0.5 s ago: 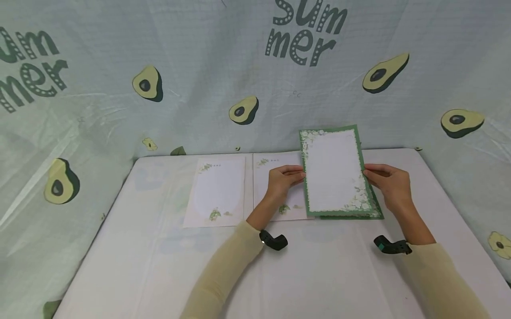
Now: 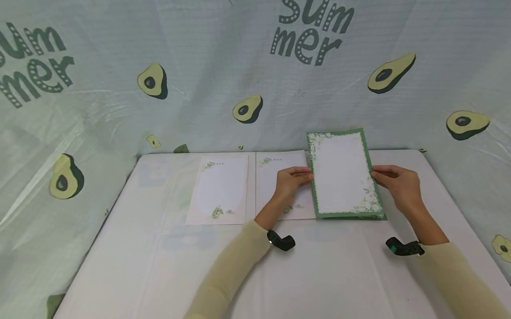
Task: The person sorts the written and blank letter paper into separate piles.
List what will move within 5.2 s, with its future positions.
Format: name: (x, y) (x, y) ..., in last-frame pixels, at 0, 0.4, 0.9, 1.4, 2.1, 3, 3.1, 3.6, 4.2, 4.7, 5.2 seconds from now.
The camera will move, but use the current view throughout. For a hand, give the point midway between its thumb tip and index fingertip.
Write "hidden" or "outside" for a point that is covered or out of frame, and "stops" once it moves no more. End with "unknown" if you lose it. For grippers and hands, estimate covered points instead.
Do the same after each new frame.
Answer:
green-bordered letter paper: (343, 173) (346, 176) (349, 177) (348, 177) (348, 179) (346, 179) stops
left hand: (308, 173) (313, 174) (319, 174) (318, 174) (318, 176) (315, 176) (316, 176) (316, 178) (315, 178) (313, 177) (293, 173)
right hand: (369, 171) (373, 173) (375, 174) (371, 173) (371, 175) (369, 174) (369, 174) (370, 176) (370, 178) (371, 174) (357, 176)

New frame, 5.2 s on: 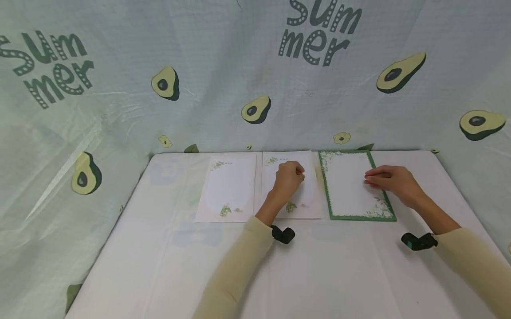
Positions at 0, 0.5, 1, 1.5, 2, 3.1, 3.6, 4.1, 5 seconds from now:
left hand: (300, 173) (278, 175) (260, 174) (255, 176) (259, 177) (261, 180) (263, 178) stops
right hand: (365, 176) (345, 182) (336, 183) (322, 181) (316, 183) (313, 179) stops

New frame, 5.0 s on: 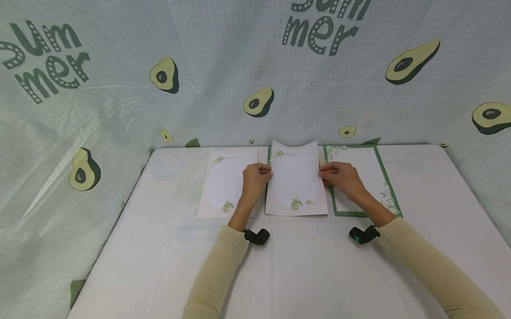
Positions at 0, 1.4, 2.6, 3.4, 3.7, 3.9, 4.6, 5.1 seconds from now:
pale pink letter paper: (295, 178) (292, 173) (281, 169) (281, 167) (281, 166) (280, 166) (275, 166) (271, 165)
left hand: (269, 172) (262, 167) (251, 164) (250, 163) (250, 163) (250, 163) (244, 164) (240, 164)
right hand: (316, 172) (315, 167) (303, 164) (305, 163) (305, 162) (305, 162) (300, 162) (297, 163)

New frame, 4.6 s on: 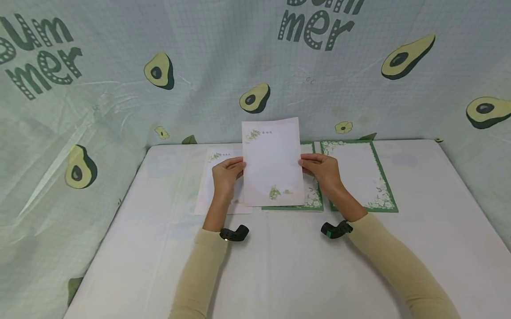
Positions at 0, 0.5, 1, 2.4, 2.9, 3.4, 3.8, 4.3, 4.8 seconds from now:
pale pink letter paper: (272, 162) (268, 162) (263, 162) (248, 161) (243, 162) (235, 166) (228, 168) (223, 168) (224, 169)
left hand: (241, 161) (237, 161) (232, 161) (217, 159) (213, 158) (204, 161) (198, 164) stops
right hand: (297, 159) (293, 159) (289, 159) (275, 161) (270, 163) (260, 166) (253, 167) (248, 166) (247, 168)

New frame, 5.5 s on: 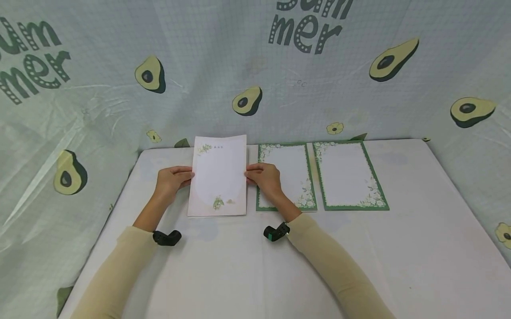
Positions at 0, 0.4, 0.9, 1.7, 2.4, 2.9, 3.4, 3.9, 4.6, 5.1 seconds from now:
right hand: (242, 171) (243, 170) (244, 171) (244, 173) (242, 173) (242, 173) (242, 173) (242, 175) (242, 175) (266, 170)

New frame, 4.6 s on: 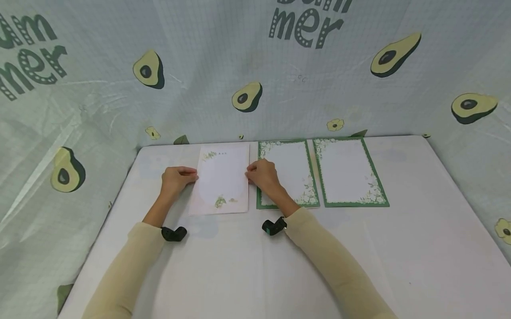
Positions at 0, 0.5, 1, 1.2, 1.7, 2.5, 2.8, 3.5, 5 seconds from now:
left hand: (193, 173) (195, 171) (215, 171) (226, 172) (246, 178) (254, 174) (254, 174) (256, 173) (258, 169)
right hand: (242, 172) (266, 167) (310, 169) (315, 169) (312, 169) (309, 166) stops

